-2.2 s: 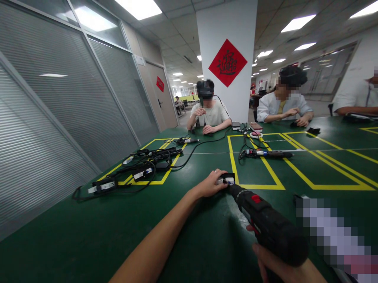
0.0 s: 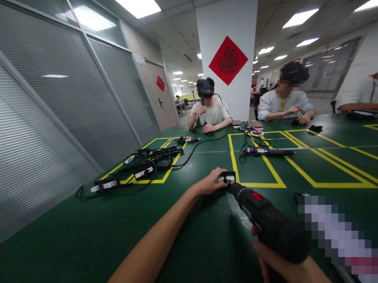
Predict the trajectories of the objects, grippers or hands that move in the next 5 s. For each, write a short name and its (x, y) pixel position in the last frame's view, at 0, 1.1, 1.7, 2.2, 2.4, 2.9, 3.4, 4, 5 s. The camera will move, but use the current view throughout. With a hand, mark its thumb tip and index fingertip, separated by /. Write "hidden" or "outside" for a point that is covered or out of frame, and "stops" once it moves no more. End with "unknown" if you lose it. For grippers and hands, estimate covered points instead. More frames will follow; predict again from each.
right hand: (255, 244)/(253, 254) (256, 242)/(248, 225) (256, 244)/(246, 232) (255, 242)/(251, 242) (254, 243)/(249, 249) (250, 242)/(243, 240) (255, 243)/(248, 228) (252, 242)/(250, 239) (256, 245)/(252, 235)

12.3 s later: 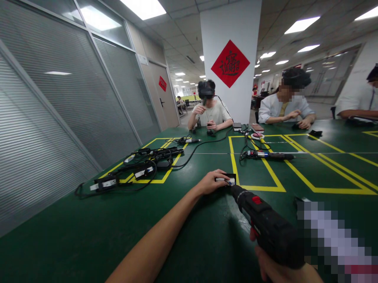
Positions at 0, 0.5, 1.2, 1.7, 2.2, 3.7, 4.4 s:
left hand: (228, 183)/(231, 180) (228, 187)/(231, 180) (227, 187)/(229, 171) stops

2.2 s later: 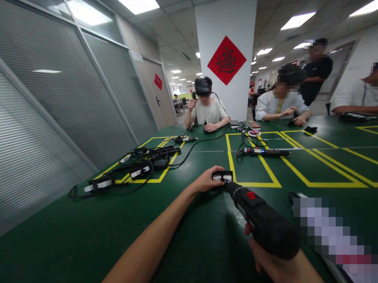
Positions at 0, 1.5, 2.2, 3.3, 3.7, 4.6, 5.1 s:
right hand: (249, 236)/(246, 226) (249, 245)/(245, 234) (250, 239)/(247, 235) (248, 238)/(247, 237) (250, 236)/(247, 231) (248, 238)/(247, 233) (247, 235)/(246, 231)

